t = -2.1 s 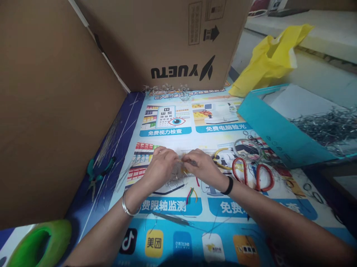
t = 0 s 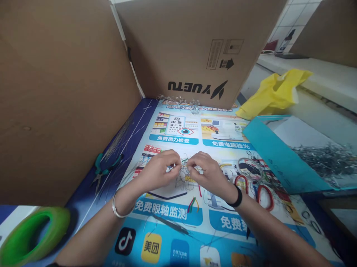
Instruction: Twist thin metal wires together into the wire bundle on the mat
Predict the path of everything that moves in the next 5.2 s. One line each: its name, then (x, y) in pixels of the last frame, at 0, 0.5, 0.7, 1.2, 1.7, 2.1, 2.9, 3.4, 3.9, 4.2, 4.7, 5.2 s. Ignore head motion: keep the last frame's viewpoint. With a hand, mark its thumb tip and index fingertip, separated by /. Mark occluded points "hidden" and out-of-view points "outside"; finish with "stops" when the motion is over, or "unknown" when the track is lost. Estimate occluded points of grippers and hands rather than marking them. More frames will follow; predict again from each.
silver wire bundle: (184, 174) (184, 180) (184, 178) (184, 178) (184, 181) (181, 178) (183, 180) (179, 178) (181, 178) stops
yellow twist tie: (189, 177) (188, 171) (187, 168) (186, 163) (186, 166) (185, 166) (190, 172) (189, 174) (190, 176) (187, 177) (184, 173) (184, 173)
left hand: (177, 166)/(179, 171) (185, 165)/(186, 169) (185, 163)/(185, 168) (184, 161)/(186, 165) (183, 162)/(186, 166) (184, 163)/(181, 168) (186, 167)/(186, 169) (183, 168)/(182, 168) (184, 181)/(185, 179) (182, 179)/(183, 181) (181, 174)/(184, 176) (181, 174)/(184, 176)
right hand: (191, 167)/(188, 171) (192, 167)/(189, 171) (193, 166)/(189, 168) (191, 166)/(188, 169) (191, 169)/(188, 173) (191, 168)/(189, 171) (193, 171)/(191, 173) (192, 173)/(190, 174) (190, 176)/(188, 178) (188, 176)/(187, 178) (191, 174)/(188, 172) (188, 174)/(184, 172)

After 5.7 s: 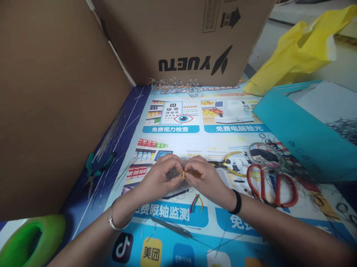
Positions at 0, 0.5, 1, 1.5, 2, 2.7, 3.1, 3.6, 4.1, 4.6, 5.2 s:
silver wire bundle: (179, 181) (180, 180) (179, 182) (179, 183) (179, 183) (181, 182) (181, 191) (186, 200) (182, 201) (182, 202) (181, 205)
yellow twist tie: (184, 174) (185, 173) (186, 172) (187, 171) (187, 172) (187, 171) (191, 178) (189, 179) (185, 179) (184, 183) (184, 183)
left hand: (181, 176)/(182, 175) (182, 171)/(185, 174) (175, 168)/(180, 171) (180, 170)/(179, 172) (180, 168)/(180, 170) (174, 170)/(177, 175) (179, 178)/(179, 182) (185, 182)/(187, 185) (181, 184)/(181, 187) (177, 187)/(178, 189) (175, 189)/(182, 192)
right hand: (185, 172)/(186, 176) (189, 172)/(185, 175) (185, 173)/(181, 177) (184, 172)/(185, 175) (189, 172)/(188, 178) (194, 173)/(192, 178) (193, 175)/(191, 181) (195, 182)/(193, 190) (192, 185)/(189, 191) (190, 191)/(187, 191) (192, 198)/(186, 194)

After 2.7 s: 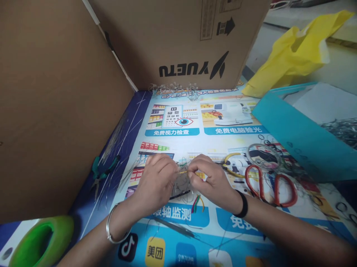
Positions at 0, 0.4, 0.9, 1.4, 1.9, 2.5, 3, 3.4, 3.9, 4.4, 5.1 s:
silver wire bundle: (182, 182) (182, 191) (187, 199) (183, 201) (183, 201) (182, 204) stops
yellow twist tie: (187, 172) (191, 178) (189, 180) (185, 180) (185, 183) (185, 184) (185, 185) (185, 185) (185, 189) stops
left hand: (175, 172)/(178, 176) (179, 179)/(179, 183) (185, 183)/(187, 186) (181, 185)/(182, 187) (178, 188)/(179, 189) (176, 190)/(183, 192) (178, 190)/(184, 194) stops
right hand: (194, 174)/(192, 179) (193, 176)/(191, 181) (195, 183)/(193, 190) (192, 185)/(189, 191) (191, 191)/(187, 191) (192, 197)/(186, 194) (193, 196)/(186, 195) (187, 189)/(189, 192) (189, 190)/(185, 191) (190, 189)/(188, 196) (189, 186)/(188, 192)

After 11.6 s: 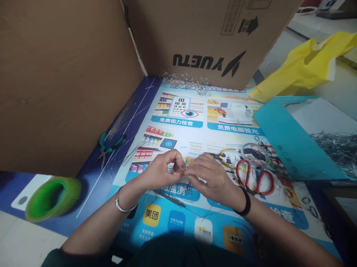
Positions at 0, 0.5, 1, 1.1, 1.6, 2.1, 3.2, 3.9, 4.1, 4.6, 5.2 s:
silver wire bundle: (184, 182) (184, 181) (183, 181) (184, 181) (183, 183) (184, 183) (186, 179) (185, 176) (185, 176) (185, 175) (181, 166)
yellow twist tie: (185, 172) (186, 172) (186, 171) (186, 172) (187, 173) (187, 173) hidden hidden hidden (189, 164) (188, 159)
left hand: (181, 171)/(182, 169) (181, 170)/(180, 167) (180, 168)/(182, 167) (179, 168)/(182, 169) (183, 172)/(186, 175) (182, 170)/(185, 175) (181, 166)/(185, 170) (185, 169)/(190, 171) (186, 169)/(188, 172) (184, 166)/(187, 168) (176, 158)/(181, 157)
right hand: (191, 173)/(184, 176) (196, 172)/(191, 177) (195, 171)/(191, 174) (194, 171)/(191, 174) (194, 171)/(190, 176) (193, 174)/(190, 175) (193, 173)/(192, 178) (193, 169)/(192, 175) (193, 169)/(193, 176) (194, 167)/(193, 172) (197, 164)/(195, 168)

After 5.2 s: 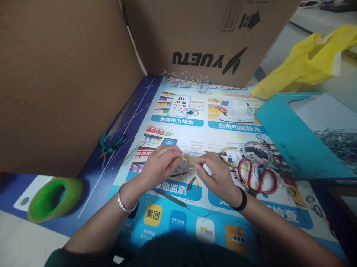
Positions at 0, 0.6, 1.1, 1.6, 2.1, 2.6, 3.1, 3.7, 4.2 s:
silver wire bundle: (182, 166) (179, 162) (179, 162) (178, 161) (178, 161) (179, 161) (181, 160) (180, 155) (180, 155)
yellow twist tie: (189, 159) (179, 152) (182, 154) hidden hidden hidden hidden hidden hidden
bunch of red, green and yellow twist ties: (192, 182) (192, 182) (192, 185) (199, 180) (201, 171) (199, 173) (201, 172) (201, 184) (198, 177)
left hand: (177, 158)/(182, 157) (173, 152)/(177, 152) (177, 156)/(180, 157) (183, 165)/(182, 155) (177, 162)/(180, 155) (178, 163)/(183, 157) (182, 165)/(185, 158) (192, 181)/(195, 182) (192, 184)/(191, 186)
right hand: (198, 164)/(196, 168) (198, 179)/(196, 183) (198, 181)/(200, 183) (205, 177)/(203, 180) (210, 171)/(203, 174) (205, 169)/(204, 172) (206, 170)/(205, 169) (200, 183)/(201, 183) (208, 171)/(210, 179)

